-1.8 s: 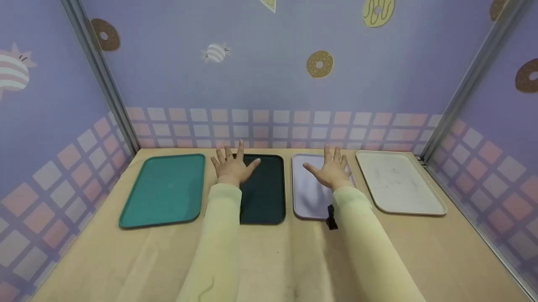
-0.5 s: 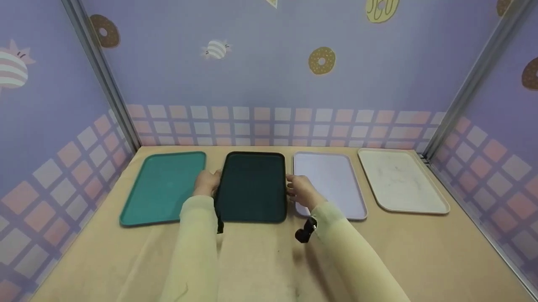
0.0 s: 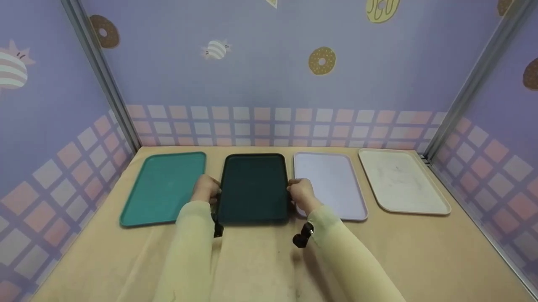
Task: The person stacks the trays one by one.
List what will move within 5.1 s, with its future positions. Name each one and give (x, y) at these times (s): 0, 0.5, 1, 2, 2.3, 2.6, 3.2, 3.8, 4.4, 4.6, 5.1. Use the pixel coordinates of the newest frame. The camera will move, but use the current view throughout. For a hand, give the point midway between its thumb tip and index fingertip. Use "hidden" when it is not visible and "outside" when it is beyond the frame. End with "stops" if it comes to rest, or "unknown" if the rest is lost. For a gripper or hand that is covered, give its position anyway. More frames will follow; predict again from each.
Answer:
dark green tray: (254, 187) (250, 192) (249, 204) stops
left hand: (217, 184) (211, 191) (208, 202) stops
right hand: (286, 181) (283, 190) (283, 203) (283, 206) (283, 206) (283, 207) (289, 200) (321, 183) (355, 178) (358, 181) (359, 192)

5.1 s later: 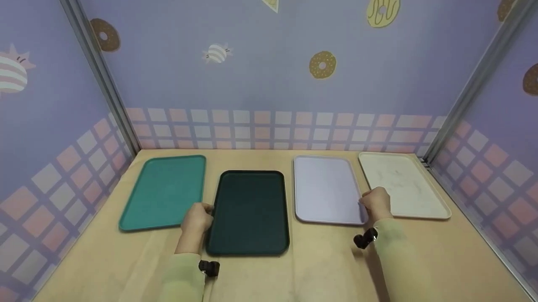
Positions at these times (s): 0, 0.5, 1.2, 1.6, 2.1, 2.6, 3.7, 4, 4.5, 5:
lavender tray: (329, 189) (329, 188) (330, 188) (327, 185) (311, 183) (286, 188) (250, 202) (250, 205) (249, 208) (250, 209)
left hand: (208, 208) (208, 208) (208, 208) (207, 208) (210, 204) (232, 192) (209, 206) (209, 209) stops
right hand: (359, 197) (361, 194) (359, 194) (356, 193) (342, 192) (318, 193) (282, 207) (282, 212) (282, 215) (283, 216)

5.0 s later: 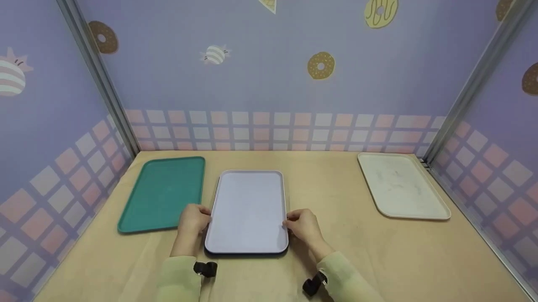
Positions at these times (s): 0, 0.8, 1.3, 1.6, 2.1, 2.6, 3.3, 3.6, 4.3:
left hand: (207, 213) (208, 215) (208, 214) (190, 209) (142, 198) (112, 208) (125, 211) (125, 211) unknown

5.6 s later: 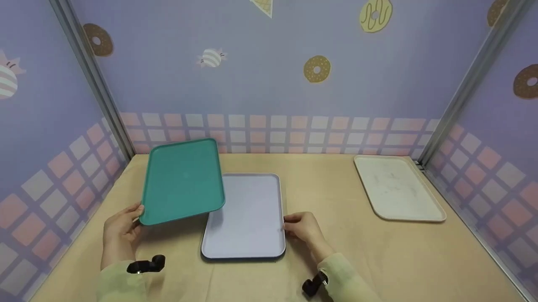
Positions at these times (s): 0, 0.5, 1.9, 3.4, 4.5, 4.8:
teal tray: (183, 180) (203, 183) (244, 199) (245, 213) stops
left hand: (143, 201) (162, 202) (200, 207) (203, 218) (205, 214) (205, 214)
right hand: (279, 220) (279, 213) (278, 207) (278, 222) stops

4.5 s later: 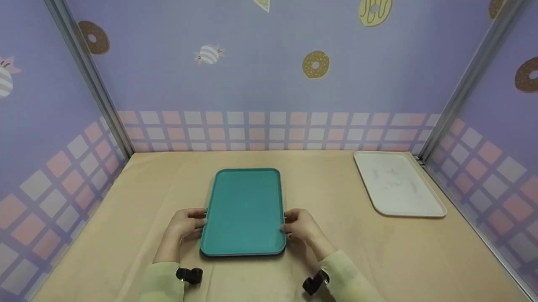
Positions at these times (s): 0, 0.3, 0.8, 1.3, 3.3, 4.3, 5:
white tray: (398, 184) (398, 184) (398, 184) (398, 184) (393, 184) (381, 184) (375, 185)
right hand: (278, 219) (278, 219) (278, 218) (295, 203) (433, 202) (409, 199) (401, 203)

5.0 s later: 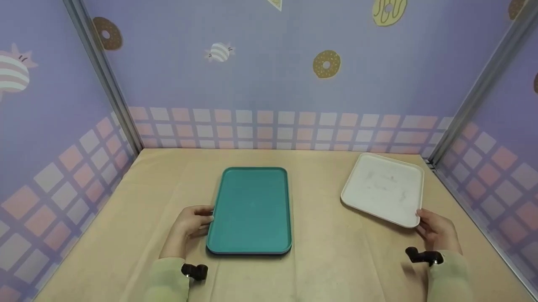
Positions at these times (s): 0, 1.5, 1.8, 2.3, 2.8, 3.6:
white tray: (384, 188) (340, 179) (328, 180) (303, 184) (277, 189) hidden
left hand: (211, 209) (211, 209) (210, 204) (233, 194) (234, 196) unknown
right hand: (410, 207) (373, 194) (360, 193) (337, 198) (312, 203) unknown

